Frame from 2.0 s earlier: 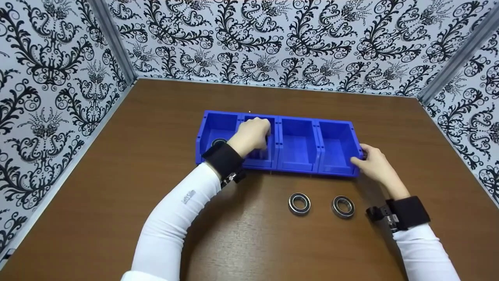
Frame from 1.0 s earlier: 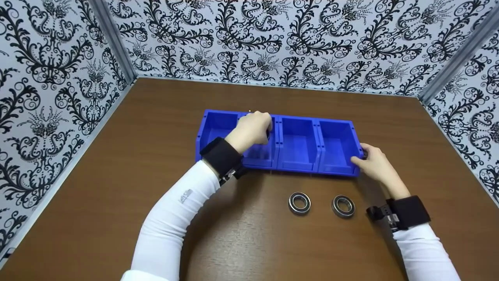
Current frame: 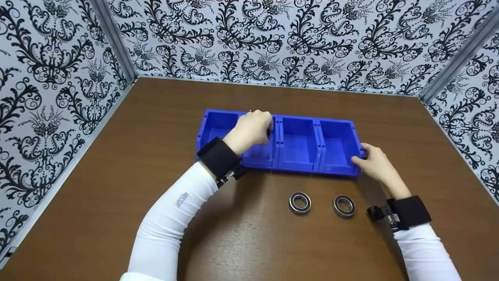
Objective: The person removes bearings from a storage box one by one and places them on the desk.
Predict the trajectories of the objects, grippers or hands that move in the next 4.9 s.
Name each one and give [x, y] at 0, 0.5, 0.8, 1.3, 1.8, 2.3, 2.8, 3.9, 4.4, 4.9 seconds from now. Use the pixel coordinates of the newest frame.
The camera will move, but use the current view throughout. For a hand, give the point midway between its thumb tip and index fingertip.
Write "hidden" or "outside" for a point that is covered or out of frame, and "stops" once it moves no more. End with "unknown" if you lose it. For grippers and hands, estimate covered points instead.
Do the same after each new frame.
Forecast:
metal ball bearing with black seal: [269, 133] [268, 135] [267, 138] [266, 143] [265, 149] [263, 156] [262, 164] [261, 182] [260, 189] [260, 194]
left hand: [269, 137] [267, 141] [266, 143] [264, 148] [267, 155] [266, 163] [264, 171] [265, 189] [263, 195] [263, 199]

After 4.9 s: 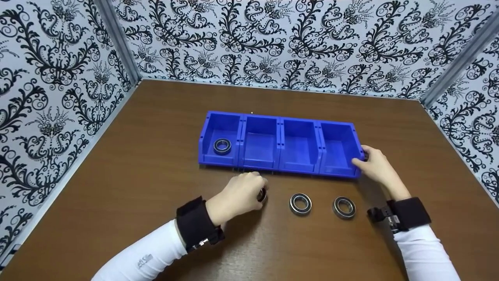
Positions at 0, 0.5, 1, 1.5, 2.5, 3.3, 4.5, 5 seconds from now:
left hand: [263, 199] [262, 203] [263, 203] [262, 203] [263, 204] [263, 202] [250, 197] [243, 186]

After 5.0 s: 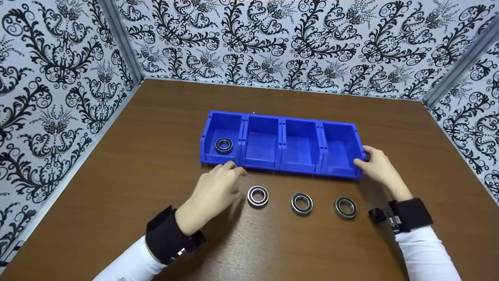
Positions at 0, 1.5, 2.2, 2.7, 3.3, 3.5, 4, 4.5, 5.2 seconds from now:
left hand: [244, 186] [234, 149] [234, 142] [234, 142] [231, 144] stops

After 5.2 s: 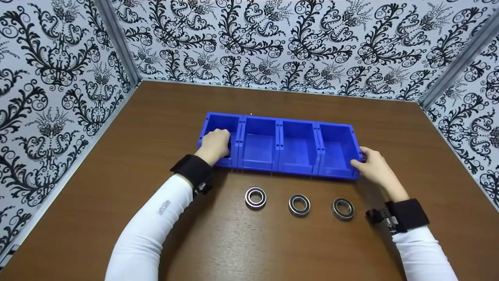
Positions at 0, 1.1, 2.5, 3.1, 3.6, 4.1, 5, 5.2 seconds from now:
metal ball bearing with black seal: [229, 145] [228, 144] [227, 139] [226, 136] [227, 135] [228, 133] [226, 137] [224, 139]
left hand: [226, 147] [226, 148] [228, 141] [228, 139] [228, 138] [230, 137] [228, 142] [227, 144]

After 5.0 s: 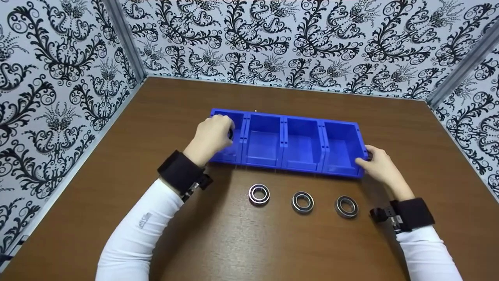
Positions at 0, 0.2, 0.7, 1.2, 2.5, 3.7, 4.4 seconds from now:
metal ball bearing with black seal: [230, 133] [228, 136] [226, 139] [224, 145] [222, 161] [220, 177] [219, 181]
left hand: [232, 138] [231, 140] [229, 143] [226, 151] [225, 167] [223, 183] [223, 188]

